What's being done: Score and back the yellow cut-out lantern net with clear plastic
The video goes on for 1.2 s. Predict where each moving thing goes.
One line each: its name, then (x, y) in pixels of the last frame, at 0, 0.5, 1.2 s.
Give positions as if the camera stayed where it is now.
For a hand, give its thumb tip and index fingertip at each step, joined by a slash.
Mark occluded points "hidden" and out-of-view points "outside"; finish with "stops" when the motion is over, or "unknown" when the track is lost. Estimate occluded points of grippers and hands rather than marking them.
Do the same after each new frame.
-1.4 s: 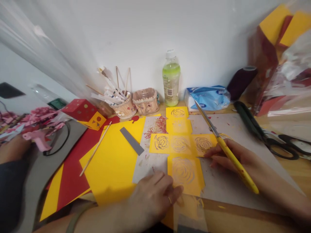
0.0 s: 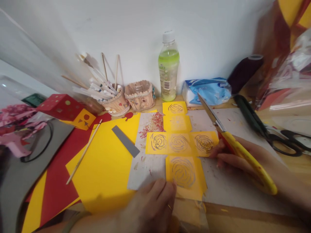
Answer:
yellow and red handled scissors: (234, 142) (204, 152) (200, 160)
left hand: (169, 199)/(178, 188) (169, 197)/(177, 193) (175, 225)/(180, 203)
right hand: (213, 153)/(213, 151) (195, 162)/(196, 162) (194, 163)/(193, 162)

